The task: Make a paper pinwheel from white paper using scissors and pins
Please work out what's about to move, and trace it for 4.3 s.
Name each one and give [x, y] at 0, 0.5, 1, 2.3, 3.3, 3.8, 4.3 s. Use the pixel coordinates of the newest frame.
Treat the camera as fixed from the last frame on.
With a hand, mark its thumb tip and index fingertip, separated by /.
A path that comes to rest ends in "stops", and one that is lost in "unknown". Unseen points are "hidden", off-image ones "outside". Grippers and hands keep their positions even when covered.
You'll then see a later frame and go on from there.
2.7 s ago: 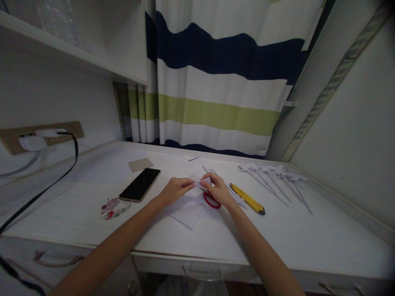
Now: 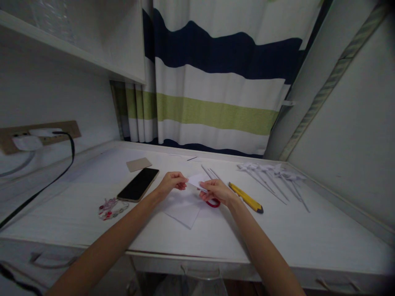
small folded white paper: [196, 181] [194, 179] [198, 187] [187, 175] [179, 175] stops
red-handled scissors: [210, 200] [210, 200] [210, 200] [210, 200] [205, 189] [196, 183] [196, 182]
left hand: [187, 178]/[189, 179] [183, 175]/[185, 176] [191, 183]/[191, 186] [190, 176]/[193, 177] [182, 173]/[183, 173] stops
right hand: [200, 185]/[197, 188] [201, 186]/[198, 190] [198, 186]/[195, 191] [190, 188]/[189, 191] [208, 186]/[208, 183] [194, 180]/[192, 179] [195, 182]/[191, 183]

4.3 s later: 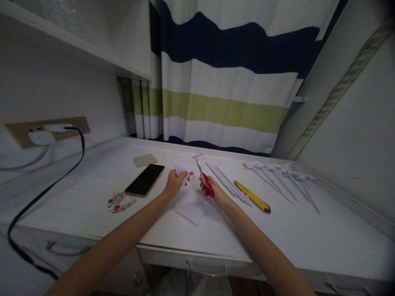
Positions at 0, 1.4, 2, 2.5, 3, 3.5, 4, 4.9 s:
red-handled scissors: [204, 179] [196, 186] stops
right hand: [201, 179]/[197, 180] [193, 183]/[189, 185] stops

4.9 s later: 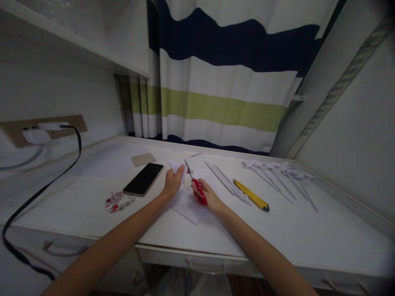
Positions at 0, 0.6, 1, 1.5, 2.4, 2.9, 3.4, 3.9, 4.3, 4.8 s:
small folded white paper: [179, 169] [179, 169] [179, 169] [179, 169] [182, 170] [184, 171] [185, 171] [191, 176] [191, 173] [195, 171]
red-handled scissors: [196, 185] [196, 185] [196, 185] [196, 185] [201, 181] [208, 180] [209, 182] [222, 186] stops
left hand: [184, 166]/[187, 169] [184, 166]/[187, 170] [184, 166]/[187, 169] [184, 166]/[187, 169] [185, 168]/[188, 171] [187, 169]/[191, 175] [189, 169]/[191, 176] [196, 174]/[199, 172] [198, 175]/[198, 168] [195, 173]/[196, 167]
right hand: [192, 184]/[188, 187] [192, 184]/[188, 187] [192, 184]/[188, 187] [192, 184]/[188, 187] [196, 180]/[193, 182] [208, 180]/[209, 178] [210, 181]/[211, 178] [192, 188]/[196, 173] [195, 183]/[196, 174] [200, 177]/[198, 173]

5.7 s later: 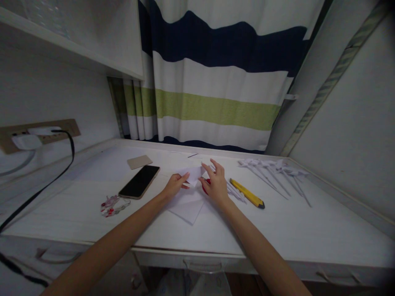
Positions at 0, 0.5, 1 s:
right hand: [201, 179]/[204, 165] [198, 182]/[195, 174] [197, 184]/[196, 181]

